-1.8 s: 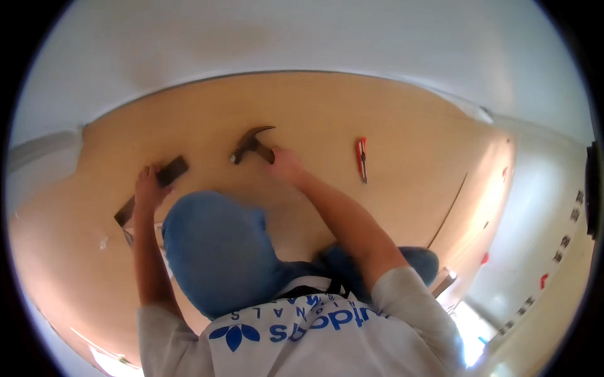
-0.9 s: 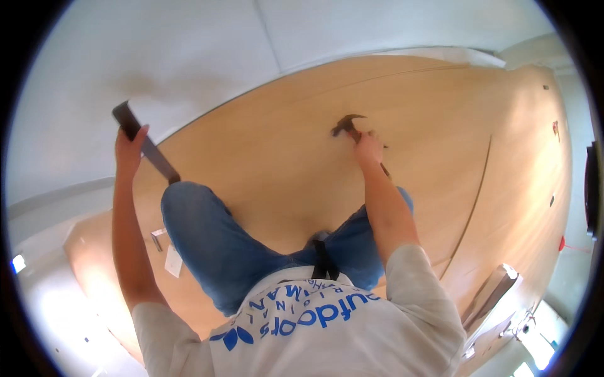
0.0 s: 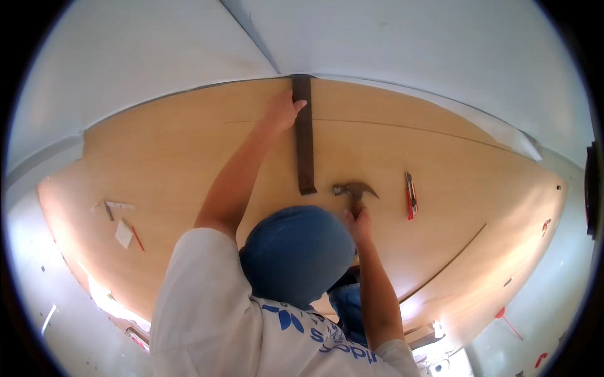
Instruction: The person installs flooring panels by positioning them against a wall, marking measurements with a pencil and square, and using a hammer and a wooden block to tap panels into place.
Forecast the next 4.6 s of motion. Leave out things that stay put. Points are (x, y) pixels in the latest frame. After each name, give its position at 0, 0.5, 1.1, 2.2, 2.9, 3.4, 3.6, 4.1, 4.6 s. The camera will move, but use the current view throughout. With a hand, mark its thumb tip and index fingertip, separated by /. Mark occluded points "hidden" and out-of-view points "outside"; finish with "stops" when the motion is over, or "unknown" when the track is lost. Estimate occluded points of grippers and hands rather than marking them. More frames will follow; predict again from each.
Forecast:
claw hammer: (356, 200) (351, 173) (324, 175) (316, 173) (322, 176) (324, 174) (351, 149) (322, 182) (389, 140)
left hand: (304, 102)/(292, 98) (294, 92)/(290, 70) (324, 104)/(328, 75) (322, 103)/(329, 73) (300, 111)/(299, 73) (301, 112)/(301, 74) (300, 114)/(299, 76) (300, 111)/(303, 80) (302, 109)/(310, 88)
right hand: (347, 212)/(359, 209) (347, 184)/(354, 178) (328, 188)/(334, 181) (327, 186)/(332, 175) (327, 192)/(333, 180) (333, 180)/(337, 168) (339, 160)/(347, 154) (323, 193)/(329, 185) (352, 155)/(355, 156)

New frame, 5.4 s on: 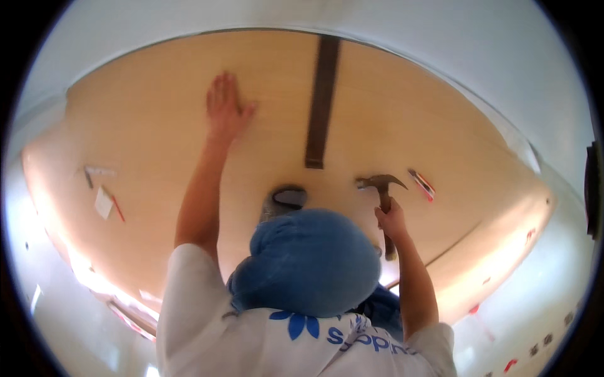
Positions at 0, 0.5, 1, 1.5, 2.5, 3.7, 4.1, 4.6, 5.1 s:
claw hammer: (385, 200) (387, 194) (385, 186) (411, 180) (441, 184) (465, 155) (435, 176) (426, 177) (438, 183)
dark flat metal pull bar: (322, 102) (310, 100) (318, 89) (365, 130) (434, 136) (440, 134) stops
left hand: (256, 102)/(231, 75) (315, 104)/(295, 76) (329, 79)/(303, 57) (367, 105)/(340, 95) (442, 123)/(430, 88) (438, 105)/(446, 77) (434, 104)/(442, 76) (418, 104)/(429, 68) (418, 103)/(429, 67)
right hand: (378, 207)/(383, 207) (391, 204)/(393, 199) (386, 193)/(385, 186) (408, 185)/(410, 177) (430, 187)/(436, 191) (452, 160)/(450, 158) (436, 188)/(436, 181) (427, 189)/(427, 180) (451, 175)/(454, 165)

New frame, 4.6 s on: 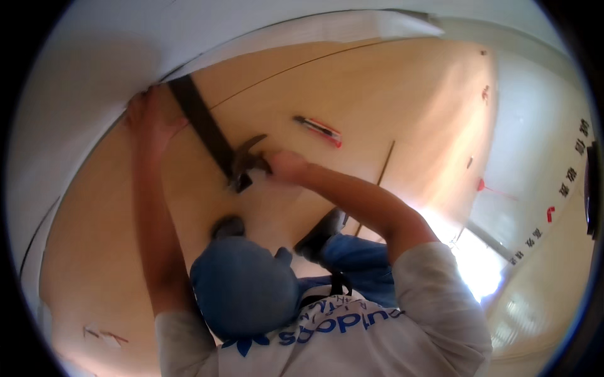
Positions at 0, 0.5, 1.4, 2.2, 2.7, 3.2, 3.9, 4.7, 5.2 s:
claw hammer: (260, 163) (272, 163) (272, 163) (271, 154) (260, 155) (262, 153) (263, 98) (276, 85) (260, 155)
left hand: (182, 117)/(158, 79) (181, 116)/(156, 79) (182, 116)/(159, 78) (188, 109)/(166, 76) (188, 112)/(167, 75) (189, 96)/(167, 74) (206, 92)/(182, 64) (206, 96)/(181, 64) (208, 97)/(184, 63)
right hand: (272, 173)/(271, 161) (281, 143)/(283, 127) (338, 60)/(357, 49) (272, 160)/(275, 147) (271, 160)/(271, 146) (274, 162)/(274, 149) (257, 116)/(260, 104) (264, 109)/(270, 101) (275, 162)/(272, 151)

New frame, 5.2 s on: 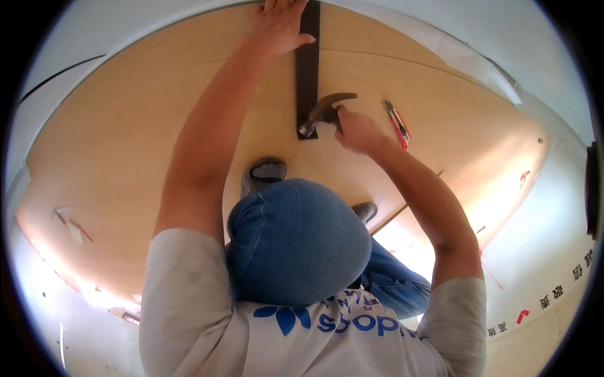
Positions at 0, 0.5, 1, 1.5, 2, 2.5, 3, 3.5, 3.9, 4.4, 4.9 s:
claw hammer: (334, 116) (387, 67) (344, 102) (355, 117) (390, 147) (425, 167) stops
dark flat metal pull bar: (307, 72) (307, 72) (307, 72) (307, 72) (307, 72) (314, 65) (351, 86) (463, 162) (461, 167) (467, 112) (469, 105)
left hand: (310, 37)/outside (309, 34)/outside (312, 38)/outside (309, 39)/outside (278, 92)/(264, 58) (270, 110)/(267, 83) (217, 168)/(205, 155) (362, 84)/(336, 43) (383, 51)/(372, 44) (427, 45)/(422, 37) (417, 65)/(429, 34)
right hand: (342, 130)/(342, 119) (365, 76)/(367, 75) (355, 112)/(357, 100) (357, 130)/(361, 119) (388, 157)/(392, 150) (290, 116)/(316, 93) (318, 118)/(340, 103) (428, 161)/(440, 154) (428, 170)/(440, 164) (434, 128)/(445, 118) (433, 114)/(445, 104)

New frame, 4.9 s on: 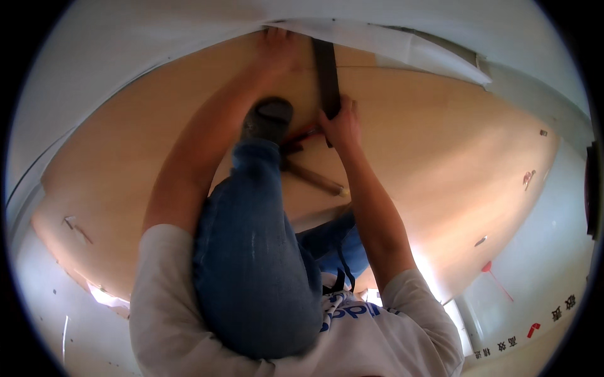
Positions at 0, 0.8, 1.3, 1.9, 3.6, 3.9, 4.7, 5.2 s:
claw hammer: (307, 175) (307, 175) (307, 175) (304, 169) (356, 120) (354, 129) (353, 128) (383, 80)
red utility knife: (302, 138) (295, 143) (327, 128) (411, 128) stops
left hand: (296, 64)/(296, 25) (298, 52)/(291, 23) (318, 55)/(310, 24) (332, 58)/(316, 17) (321, 59)/(309, 20) (313, 63)/(304, 24) (304, 63)/(299, 27) (309, 61)/(304, 22)
right hand: (321, 112)/(343, 97) (313, 131)/(319, 114) (340, 140)/(343, 126) (310, 181)/(314, 168) (363, 132)/(361, 122) (361, 138)/(360, 127) (361, 138)/(360, 128) (364, 97)/(368, 89)

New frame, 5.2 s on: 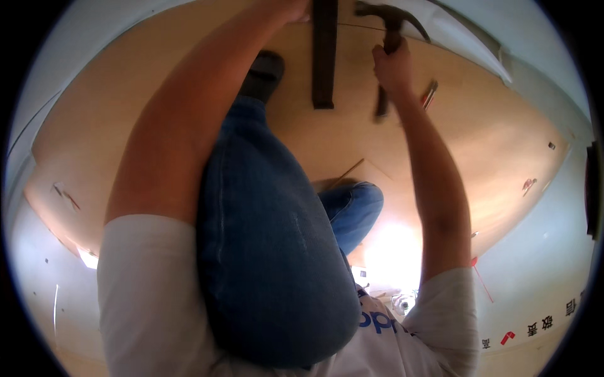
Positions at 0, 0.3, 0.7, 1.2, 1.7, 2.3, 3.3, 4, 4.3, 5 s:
claw hammer: (392, 42) (354, 79) (348, 90) (383, 50) (359, 78) (368, 77) (395, 99) (384, 105) stops
dark flat metal pull bar: (324, 51) (324, 51) (324, 51) (324, 51) (324, 51) (324, 51) (324, 51) (306, 47) (241, 57) (207, 69)
left hand: (306, 17)/outside (305, 17)/outside (303, 8)/outside (301, 13)/outside (300, 13)/outside (299, 15)/outside (304, 20)/outside (208, 66)/(200, 42) (187, 18)/outside (234, 14)/outside
right hand: (367, 61)/(373, 54) (363, 96)/(364, 86) (359, 104)/(358, 91) (370, 58)/(377, 50) (367, 87)/(366, 76) (366, 95)/(371, 83) (377, 101)/(382, 97) (317, 48)/(346, 38) (268, 65)/(292, 43) (247, 68)/(266, 48)

